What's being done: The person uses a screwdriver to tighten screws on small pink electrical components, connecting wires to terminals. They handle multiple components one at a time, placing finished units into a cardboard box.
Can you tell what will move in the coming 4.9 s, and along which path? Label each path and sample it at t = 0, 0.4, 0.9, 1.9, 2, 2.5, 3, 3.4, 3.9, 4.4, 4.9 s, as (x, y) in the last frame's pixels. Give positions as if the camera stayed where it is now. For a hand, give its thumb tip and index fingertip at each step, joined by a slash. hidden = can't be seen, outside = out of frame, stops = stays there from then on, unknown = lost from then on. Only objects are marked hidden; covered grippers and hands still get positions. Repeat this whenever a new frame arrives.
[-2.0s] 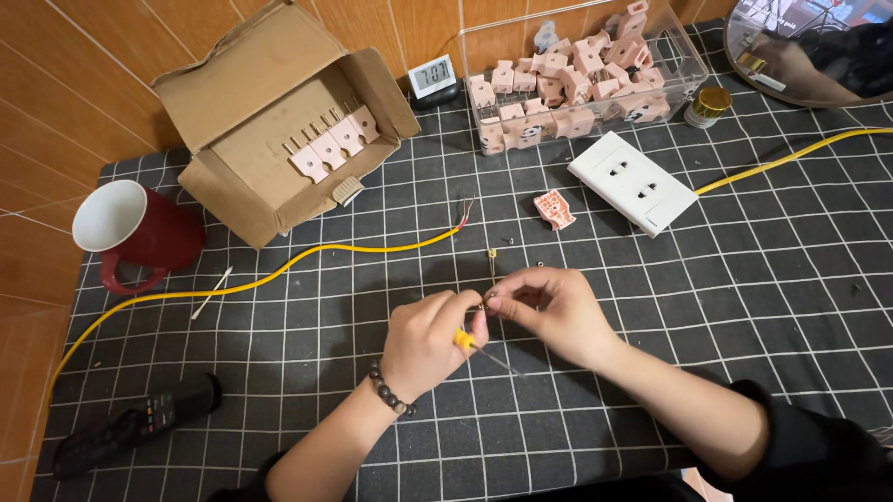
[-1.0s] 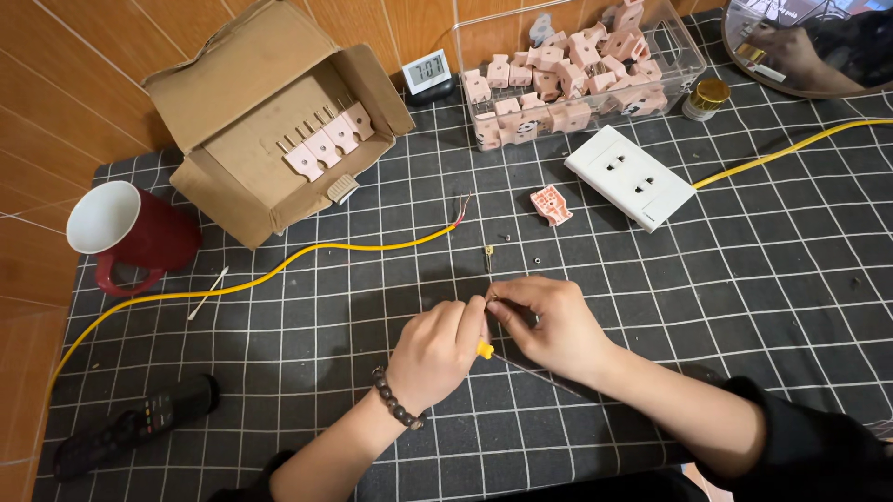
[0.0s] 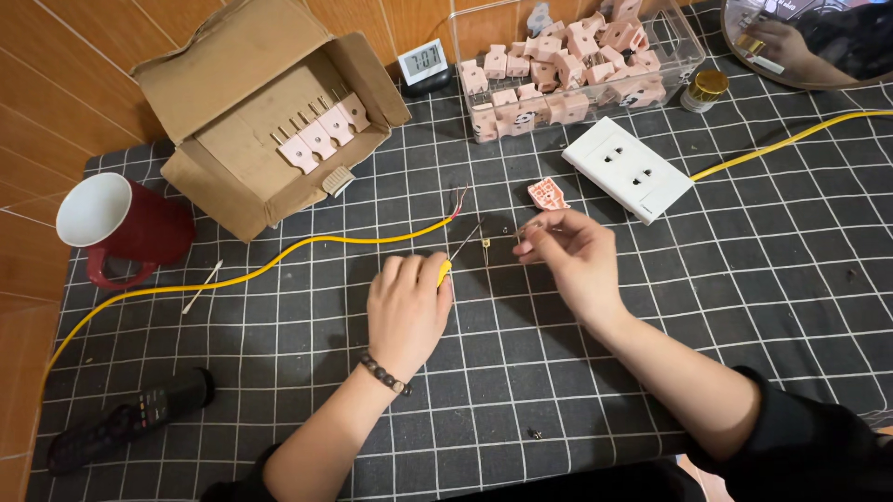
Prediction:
metal plug pin: (519, 238) (523, 237) (519, 241) (489, 281) (489, 284) (485, 280) (483, 279) (486, 278) (487, 277) (489, 282) (497, 266)
small screw: (536, 434) (536, 434) (512, 380) (470, 285) (471, 283) (475, 288) (473, 284) (477, 284) (479, 286) (482, 293) (486, 294)
left hand: (442, 278)/(443, 259) (526, 445)/(539, 423) (538, 443)/(540, 439) (471, 289)/(473, 270) (467, 289)/(469, 270) (473, 294)/(474, 279) (466, 288)/(471, 273) (469, 289)/(476, 275) (472, 292)/(480, 278) (473, 291)/(481, 287) (473, 295)/(492, 266)
right hand: (528, 230)/(525, 228) (534, 222)/(532, 230) (527, 232)/(525, 238) (486, 290)/(486, 283) (486, 289)/(486, 283) (483, 289)/(480, 279) (483, 284)/(481, 275) (483, 287)/(480, 278) (482, 287)/(481, 277) (487, 285)/(485, 282) (499, 264)/(497, 263)

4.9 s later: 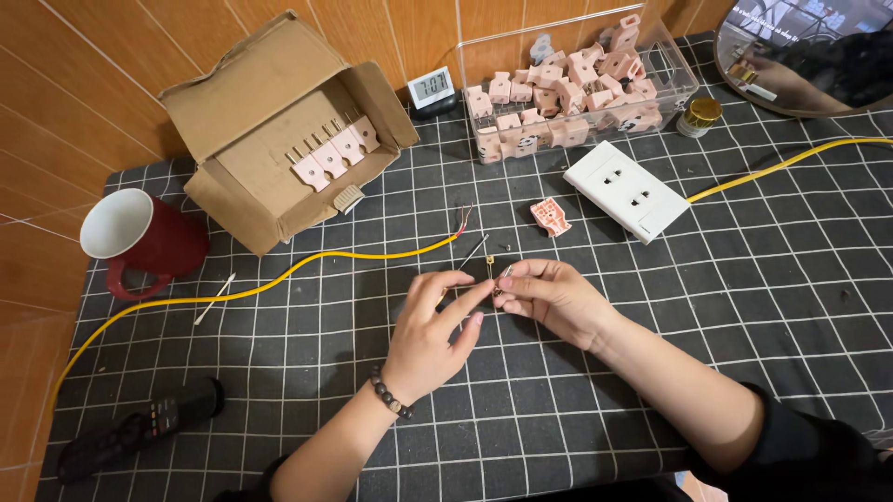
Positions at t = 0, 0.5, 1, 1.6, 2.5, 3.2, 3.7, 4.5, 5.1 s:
metal plug pin: (500, 283) (515, 263) (514, 258) (503, 266) (489, 293) stops
small screw: (489, 310) (492, 311) hidden hidden (480, 304) (474, 299) (470, 296) (484, 302) (482, 302)
left hand: (476, 311)/(495, 283) (466, 304)/(472, 278) (481, 327)/(488, 318) (480, 323)/(483, 315) (474, 305)/(481, 301) (470, 307)/(480, 292) (464, 299)/(471, 285) (478, 308)/(486, 290) (473, 302)/(481, 288)
right hand: (502, 281)/(499, 279) (516, 262)/(511, 260) (514, 259)/(513, 255) (504, 269)/(502, 267) (488, 296)/(486, 291) stops

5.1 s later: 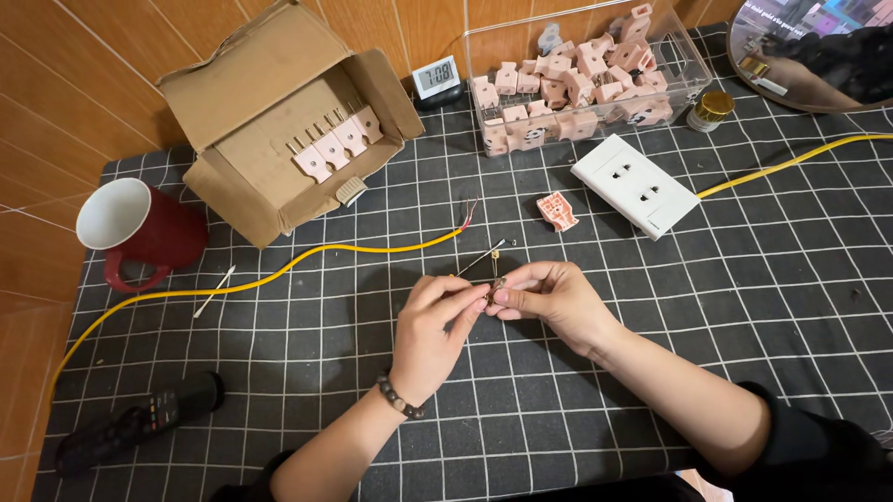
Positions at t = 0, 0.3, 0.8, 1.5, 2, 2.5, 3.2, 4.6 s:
yellow-handled screwdriver: (459, 275) (459, 275) (459, 275) (459, 275) (459, 275) (454, 280) (439, 274) (442, 276)
metal plug pin: (495, 290) (497, 290) (497, 292) (497, 298) (497, 297) (519, 254) (525, 246) (525, 258)
small screw: (488, 297) (491, 300) (492, 303) (493, 309) (492, 308) (513, 261) (518, 252) (517, 265)
left hand: (479, 297)/(487, 283) (483, 301)/(492, 290) (483, 301)/(494, 289) (487, 308)/(490, 303) (486, 309)/(489, 304) (451, 296)/(453, 272) (430, 276)/(434, 266) (431, 283)/(441, 267)
right hand: (492, 296)/(491, 286) (497, 295)/(496, 288) (496, 297)/(495, 288) (496, 300)/(497, 296) (496, 302)/(497, 295) (524, 258)/(523, 253) (526, 251)/(528, 246) (520, 265)/(522, 254)

